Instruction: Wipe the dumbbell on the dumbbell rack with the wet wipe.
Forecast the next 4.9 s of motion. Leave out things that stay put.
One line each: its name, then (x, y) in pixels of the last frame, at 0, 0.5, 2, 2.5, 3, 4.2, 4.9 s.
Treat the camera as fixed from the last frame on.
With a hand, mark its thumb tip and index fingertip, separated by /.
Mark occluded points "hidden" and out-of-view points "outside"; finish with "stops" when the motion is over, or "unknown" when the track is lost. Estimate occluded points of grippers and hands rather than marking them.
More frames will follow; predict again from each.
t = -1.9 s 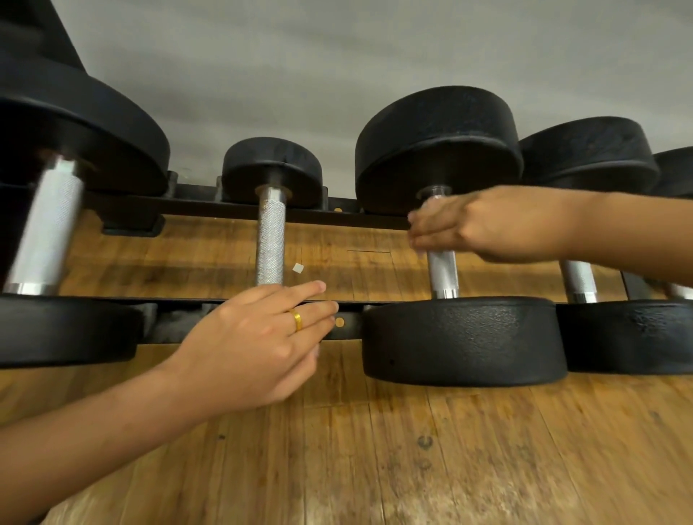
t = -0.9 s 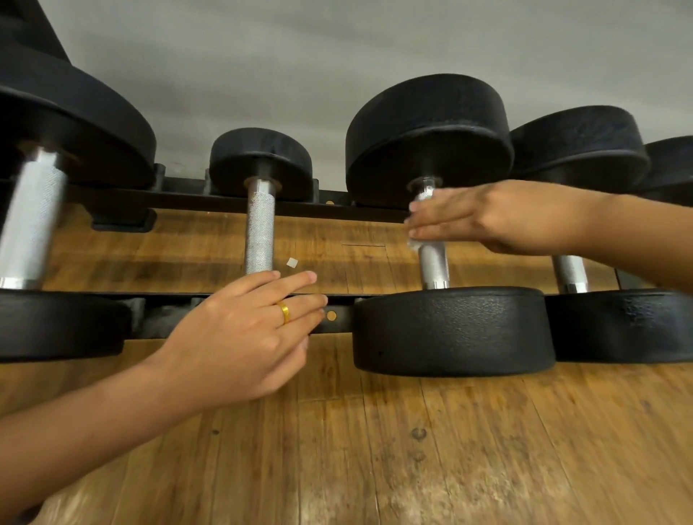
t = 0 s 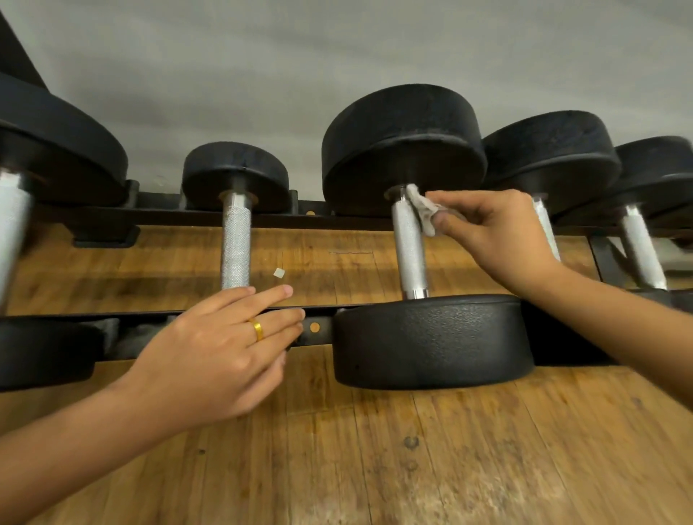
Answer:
white wet wipe: (423, 209) (428, 226) (532, 318) (541, 320) (534, 312) (535, 319) (526, 323)
right hand: (435, 218)/(425, 192) (429, 232)/(415, 214) (547, 364)/(538, 314) (531, 384)/(539, 289) (535, 343)/(530, 291) (549, 341)/(536, 299) (535, 359)/(541, 296)

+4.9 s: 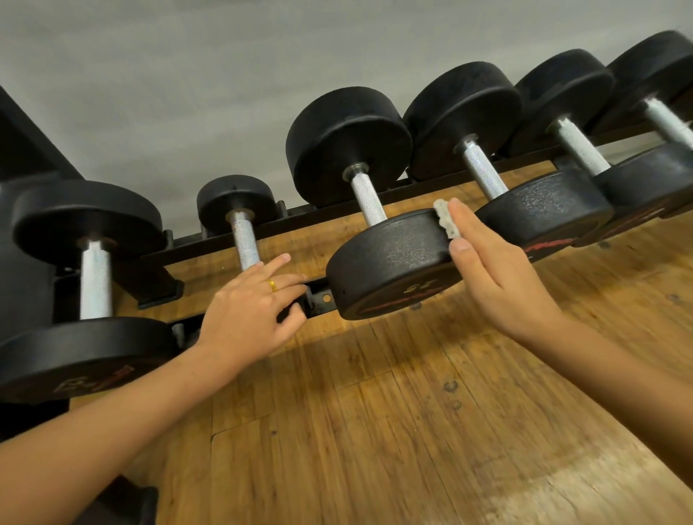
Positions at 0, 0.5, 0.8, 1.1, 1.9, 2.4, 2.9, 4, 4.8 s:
white wet wipe: (445, 219) (443, 222) (410, 223) (406, 239) (383, 227) (349, 278) (327, 284) (333, 321) (258, 169)
left hand: (297, 301)/(299, 291) (297, 300)/(299, 289) (296, 299)/(297, 289) (298, 300)/(297, 289) (300, 300)/(301, 289) (296, 301)/(300, 288) (294, 304)/(299, 288) (148, 342)/(158, 317) (146, 347)/(158, 325)
right hand: (454, 238)/(453, 198) (440, 258)/(450, 204) (406, 254)/(419, 196) (400, 279)/(418, 212) (365, 276)/(393, 201) (356, 339)/(358, 264) (353, 318)/(334, 263) (352, 322)/(328, 318) (259, 165)/(257, 174)

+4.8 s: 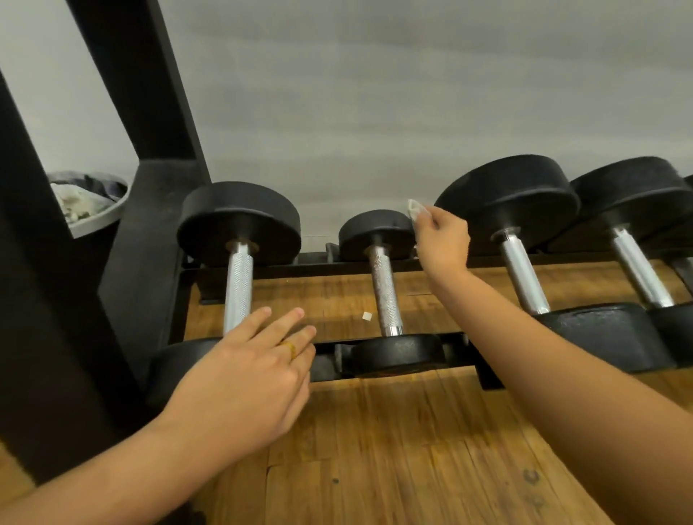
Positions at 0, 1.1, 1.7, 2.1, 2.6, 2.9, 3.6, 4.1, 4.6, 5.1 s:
white wet wipe: (416, 210) (368, 216) (338, 236) (409, 225) (399, 264) (398, 269) (396, 267) (398, 280) (406, 289) (390, 269)
right hand: (420, 207)/(411, 214) (383, 224)/(373, 204) (347, 223)/(335, 228) (409, 222)/(396, 220) (400, 260)/(398, 256) (391, 265)/(385, 263) (389, 261)/(385, 256) (392, 279)/(388, 274) (400, 288)/(395, 282) (388, 262)/(388, 257)

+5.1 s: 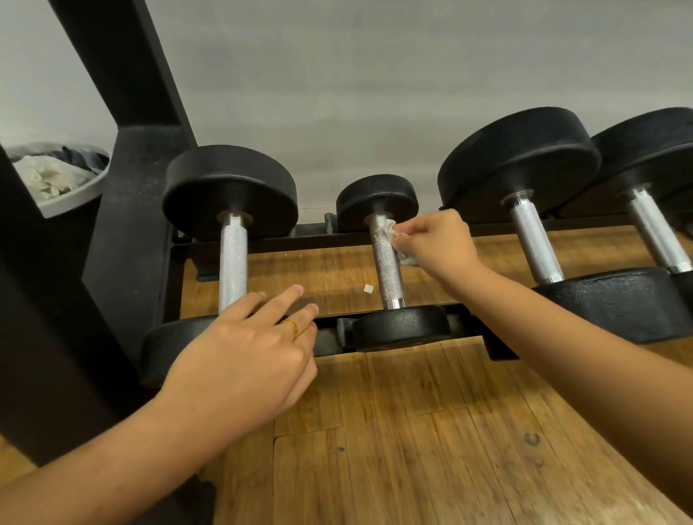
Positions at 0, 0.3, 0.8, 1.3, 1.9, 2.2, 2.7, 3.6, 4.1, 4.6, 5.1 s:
white wet wipe: (396, 239) (382, 236) (392, 245) (400, 272) (394, 285) (374, 213) (364, 227) (362, 251) (374, 287) (364, 256) (367, 293)
right hand: (394, 232)/(394, 227) (393, 240)/(389, 231) (398, 243)/(396, 238) (399, 264)/(397, 255) (401, 291)/(399, 283) (387, 215)/(384, 197) (380, 237)/(367, 214) (422, 242)/(359, 241) (431, 299)/(378, 300) (413, 256)/(363, 267) (422, 308)/(377, 312)

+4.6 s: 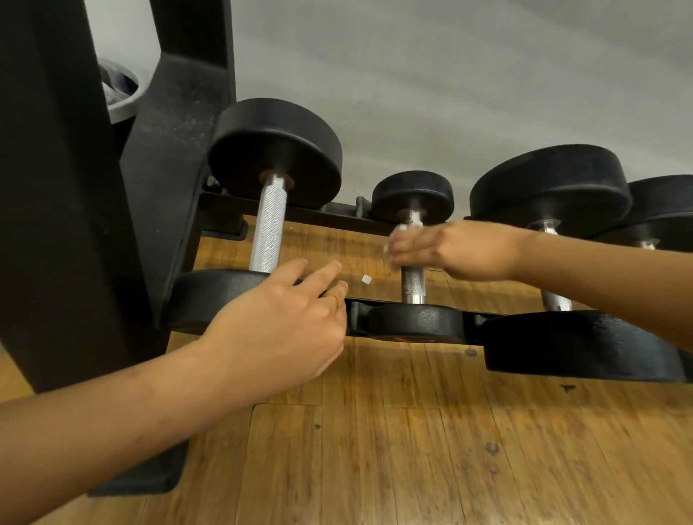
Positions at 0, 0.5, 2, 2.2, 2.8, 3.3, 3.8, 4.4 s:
white wet wipe: (392, 246) (389, 282) (389, 256) (398, 235) (416, 234) (463, 312) (468, 323) (453, 318)
right hand: (440, 257)/(389, 256) (439, 307)/(395, 302) (433, 275)/(389, 251) (416, 262)/(399, 229) (428, 242)/(417, 222) (473, 335)/(469, 297) (473, 334)/(471, 315) (462, 328)/(458, 306)

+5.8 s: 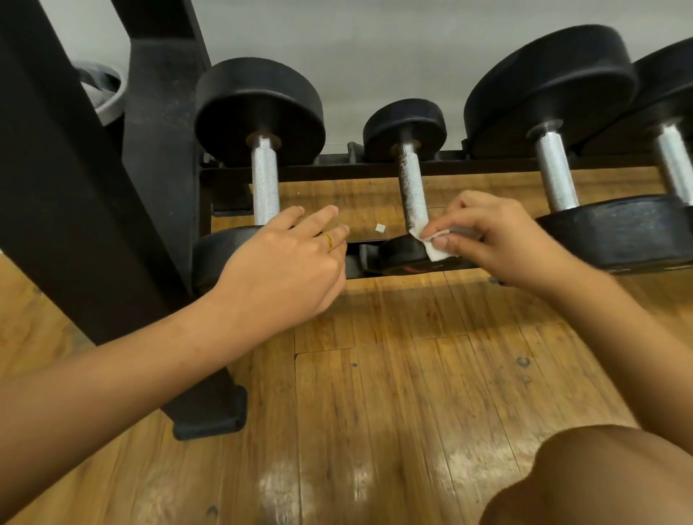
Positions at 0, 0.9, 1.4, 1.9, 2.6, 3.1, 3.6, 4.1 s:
white wet wipe: (433, 244) (378, 121) (333, 108) (332, 128) (324, 86) (300, 69) (295, 70) (308, 79)
left hand: (340, 260)/(327, 239) (304, 152)/(285, 81) (290, 128)/(243, 49) (289, 131)/(244, 52) (287, 131)/(244, 50) (278, 130)/(243, 54) (274, 126)/(244, 55) (288, 98)/(290, 77)
right hand: (437, 243)/(422, 234) (378, 119)/(370, 90) (335, 108)/(333, 97) (335, 121)/(333, 115) (324, 88)/(323, 75) (307, 83)/(298, 67) (305, 86)/(297, 47) (334, 119)/(326, 53)

